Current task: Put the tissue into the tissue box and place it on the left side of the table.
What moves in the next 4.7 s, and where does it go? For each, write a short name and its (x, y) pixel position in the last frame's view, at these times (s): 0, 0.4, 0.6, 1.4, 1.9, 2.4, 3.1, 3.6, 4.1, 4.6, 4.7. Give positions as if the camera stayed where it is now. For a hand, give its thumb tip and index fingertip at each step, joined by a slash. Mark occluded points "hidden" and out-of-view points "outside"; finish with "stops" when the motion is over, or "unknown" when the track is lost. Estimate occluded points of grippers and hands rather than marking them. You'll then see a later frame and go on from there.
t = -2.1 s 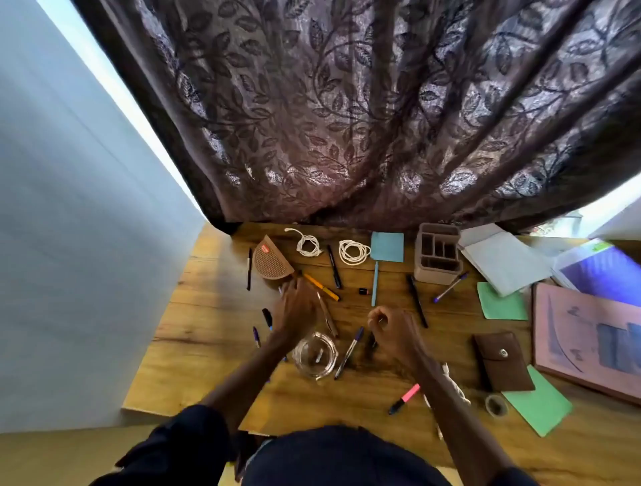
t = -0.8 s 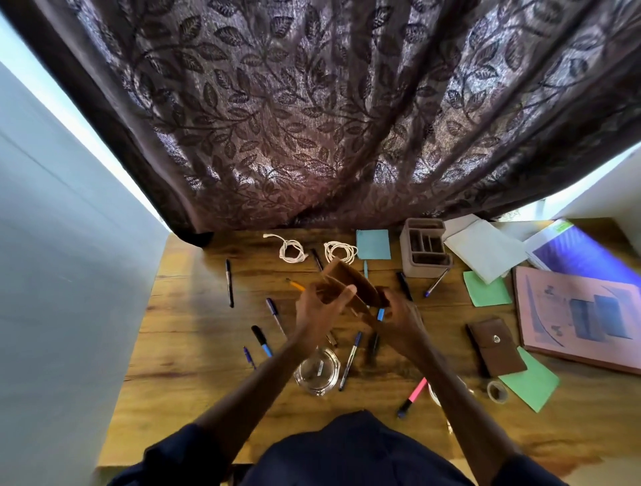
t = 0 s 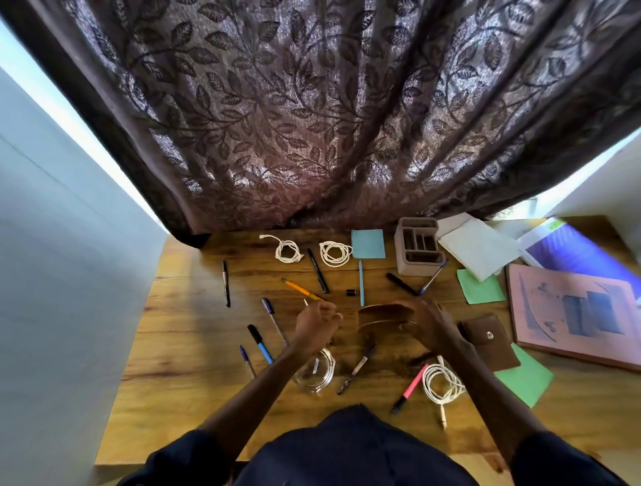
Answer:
brown tissue holder: (385, 318) (365, 310) (370, 310) (363, 315) stops
white tissues: (479, 248) (479, 248) (479, 248) (479, 248) (476, 243) (481, 235) (448, 265) (448, 305) (430, 295) (396, 308) (396, 307)
black pen with blue cap: (425, 357) (442, 347) stops
left hand: (341, 316)/(335, 310) (356, 325)/(350, 300) (360, 316)/(355, 296) (474, 255)/(475, 250) (463, 274)/(472, 257) (476, 265)/(479, 254) (438, 261)/(428, 256) (432, 301)/(417, 286) (401, 277)/(396, 277) (357, 281)/(355, 279) (357, 282)/(354, 279)
right hand: (402, 325)/(398, 300) (375, 322)/(375, 295) (378, 322)/(385, 291) (497, 248)/(512, 247) (482, 255)/(504, 249) (499, 242)/(501, 242) (466, 279)/(474, 267) (460, 321)/(472, 315) (447, 287)/(453, 284) (434, 320)/(433, 313) (437, 320)/(437, 316)

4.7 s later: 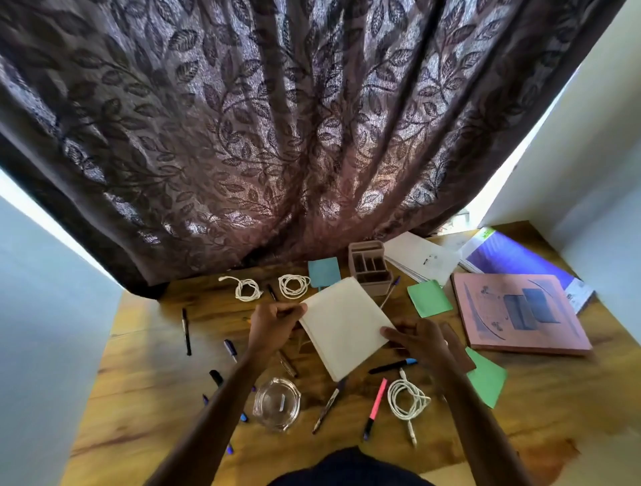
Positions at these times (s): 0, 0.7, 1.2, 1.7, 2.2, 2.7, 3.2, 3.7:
white tissues: (346, 327) (322, 319) (325, 321) (328, 326) (331, 325) (333, 314) (319, 330) (319, 333)
left hand: (305, 307)/(303, 305) (315, 304)/(319, 307) (317, 306)/(321, 305) (316, 300)/(324, 304) (321, 303)/(318, 278) (320, 310)/(323, 300) (301, 337)/(301, 324) (308, 342)/(307, 325)
right hand: (383, 333)/(384, 329) (315, 304)/(325, 295) (321, 306)/(330, 295) (320, 315)/(325, 293) (336, 309)/(332, 294) (339, 304)/(336, 291) (334, 321)/(330, 316) (332, 330)/(332, 324)

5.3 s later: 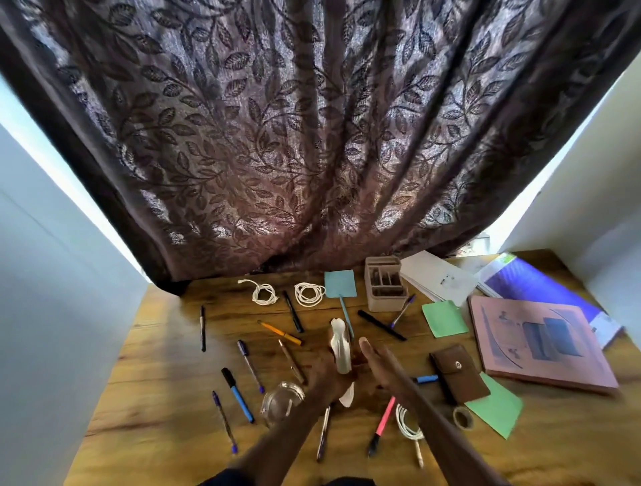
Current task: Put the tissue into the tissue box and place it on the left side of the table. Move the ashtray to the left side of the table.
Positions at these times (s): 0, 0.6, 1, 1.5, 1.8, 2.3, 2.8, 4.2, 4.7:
brown tissue holder: hidden (329, 343) (266, 318) (183, 309) (157, 320) (149, 326) (151, 331) stops
white tissues: hidden (313, 341) (253, 321) (176, 310) (150, 316) (140, 323) (138, 334) stops
glass ashtray: (281, 404) (281, 404) (281, 404) (281, 404) (281, 404) (281, 404) (281, 404) (300, 388) (301, 385)
right hand: (360, 339)/(366, 366) (347, 335)/(348, 358) (282, 322)/(282, 337) (201, 306)/(199, 310) (187, 310)/(188, 316) (223, 323)/(222, 327) (289, 392)/(284, 386) (307, 408)/(313, 381) (308, 400)/(311, 377)

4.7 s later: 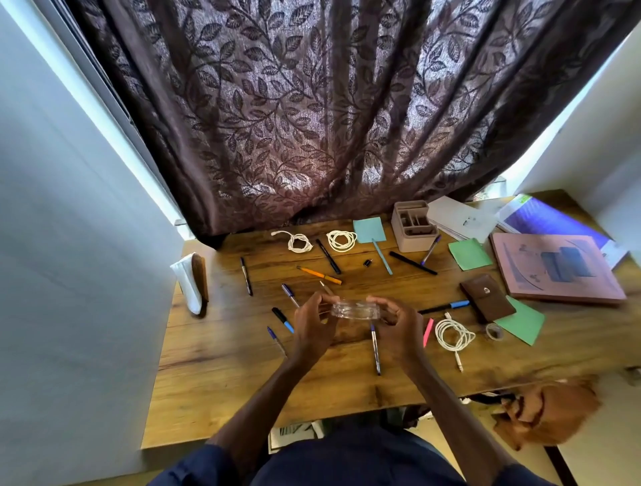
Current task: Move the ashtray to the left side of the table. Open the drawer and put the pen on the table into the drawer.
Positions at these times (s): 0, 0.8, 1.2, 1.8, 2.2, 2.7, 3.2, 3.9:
glass ashtray: (356, 311) (336, 290) (330, 293) (345, 333) stops
wooden drawer: hidden hidden hidden hidden hidden hidden (516, 381) (513, 393)
left hand: (341, 311)/(335, 303) (316, 275)/(323, 292) (315, 289)/(317, 298) (338, 327)/(321, 338) (406, 333)/(395, 337) (557, 404)/(555, 414) (502, 385)/(513, 382) (509, 429)/(525, 423)
right hand: (369, 317)/(371, 298) (348, 284)/(347, 300) (342, 284)/(341, 294) (360, 327)/(366, 333) (442, 337)/(437, 346) (596, 413)/(569, 413) (597, 371)/(555, 371) (618, 409)/(574, 407)

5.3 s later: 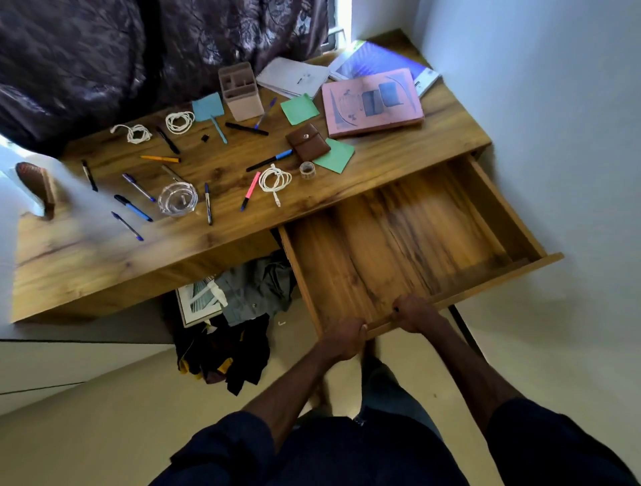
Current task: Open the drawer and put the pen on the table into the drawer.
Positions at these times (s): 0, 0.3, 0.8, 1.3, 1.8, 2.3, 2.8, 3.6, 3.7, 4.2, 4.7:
wooden drawer: (406, 246) (408, 251) (427, 263) stops
small black USB adapter: (204, 138) (204, 138) (204, 138) (204, 138) (204, 138) (204, 138) (206, 137) (213, 146) (210, 146) (227, 189) (305, 233)
left hand: (363, 324)/(361, 336) (366, 357)/(367, 364) (359, 369)/(351, 373) (275, 284)/(286, 288) (181, 204)/(191, 207) (190, 154)/(197, 158) (196, 164)/(200, 163) (202, 147)/(205, 150) (206, 147)/(209, 150) (232, 196)/(227, 194) (297, 232)/(299, 233)
right hand: (395, 313)/(400, 311) (393, 346)/(401, 337) (364, 367)/(369, 356) (306, 286)/(308, 292) (224, 209)/(222, 212) (213, 144)/(210, 144) (199, 135)/(205, 129) (208, 152)/(206, 147) (203, 153)/(205, 147) (220, 198)/(228, 191) (301, 241)/(306, 236)

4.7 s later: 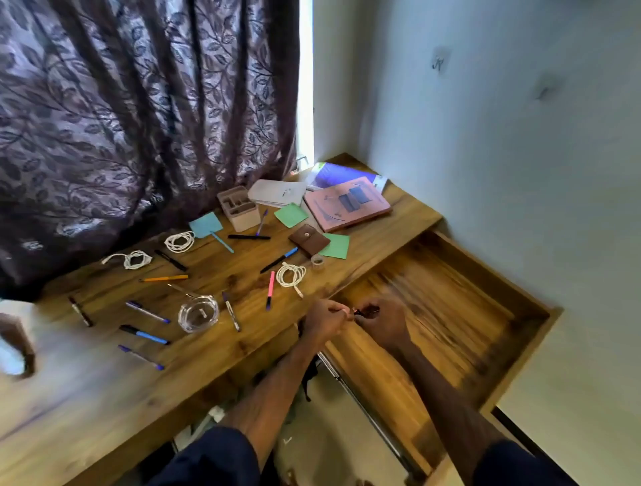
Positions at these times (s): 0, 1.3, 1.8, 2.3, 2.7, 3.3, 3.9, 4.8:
small black USB adapter: (356, 312) (347, 328) (345, 332) stops
left hand: (347, 312)/(350, 313) (343, 326)/(341, 327) (338, 323)/(339, 323) (334, 310)/(338, 312) (290, 301)/(293, 298) (260, 272)/(258, 275) (263, 293)/(260, 297) (251, 315)/(254, 310)
right hand: (354, 319)/(356, 314) (344, 330)/(344, 328) (347, 329)/(350, 327) (350, 303)/(349, 301) (316, 287)/(317, 288) (283, 278)/(276, 275) (284, 277)/(281, 275) (280, 294)/(277, 294)

